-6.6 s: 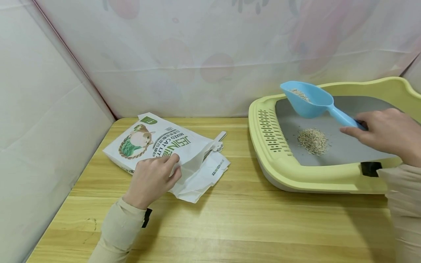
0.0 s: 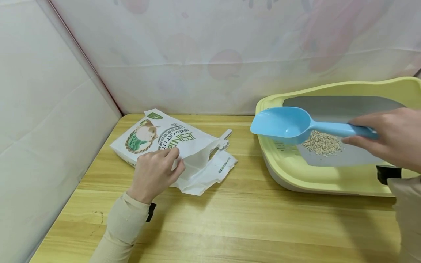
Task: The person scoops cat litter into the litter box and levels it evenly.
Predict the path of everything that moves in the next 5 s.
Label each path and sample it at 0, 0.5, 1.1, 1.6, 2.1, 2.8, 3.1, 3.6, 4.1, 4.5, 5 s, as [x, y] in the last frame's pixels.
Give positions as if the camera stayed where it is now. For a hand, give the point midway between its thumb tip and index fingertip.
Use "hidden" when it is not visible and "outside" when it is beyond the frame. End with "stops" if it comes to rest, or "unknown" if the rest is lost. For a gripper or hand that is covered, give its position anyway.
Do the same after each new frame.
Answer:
light blue plastic scoop: [299, 126] [273, 139] [253, 149] [238, 158] [224, 166] [212, 167] [208, 166] [204, 164] [198, 163] [196, 161] [194, 160]
right hand: [350, 134] [325, 152] [299, 161] [287, 169] [268, 174] [251, 174] [244, 172] [237, 169] [227, 168] [221, 166] [219, 165]

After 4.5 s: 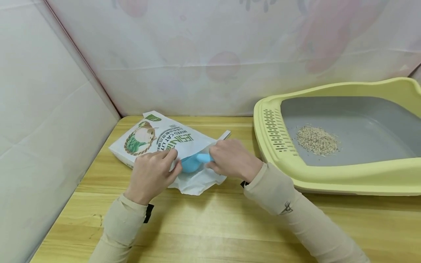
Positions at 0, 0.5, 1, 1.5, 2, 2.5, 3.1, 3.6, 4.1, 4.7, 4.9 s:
light blue plastic scoop: [194, 161] [192, 160] [193, 161] [196, 162] [195, 162] [198, 162] [206, 159] [210, 159] [216, 161] [222, 161] [223, 161]
right hand: [219, 166] [217, 165] [219, 170] [226, 180] [226, 176] [231, 174] [242, 173] [249, 175] [258, 177] [267, 177] [270, 177]

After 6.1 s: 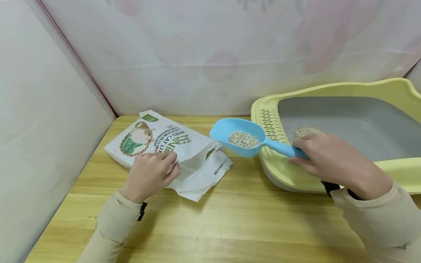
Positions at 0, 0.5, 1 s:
light blue plastic scoop: [252, 140] [264, 127] [274, 119]
right hand: [303, 162] [315, 152] [324, 145]

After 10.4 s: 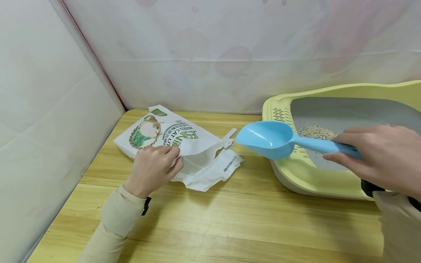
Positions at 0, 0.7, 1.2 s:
light blue plastic scoop: [281, 140] [258, 154] [237, 164]
right hand: [343, 158] [310, 167] [286, 175]

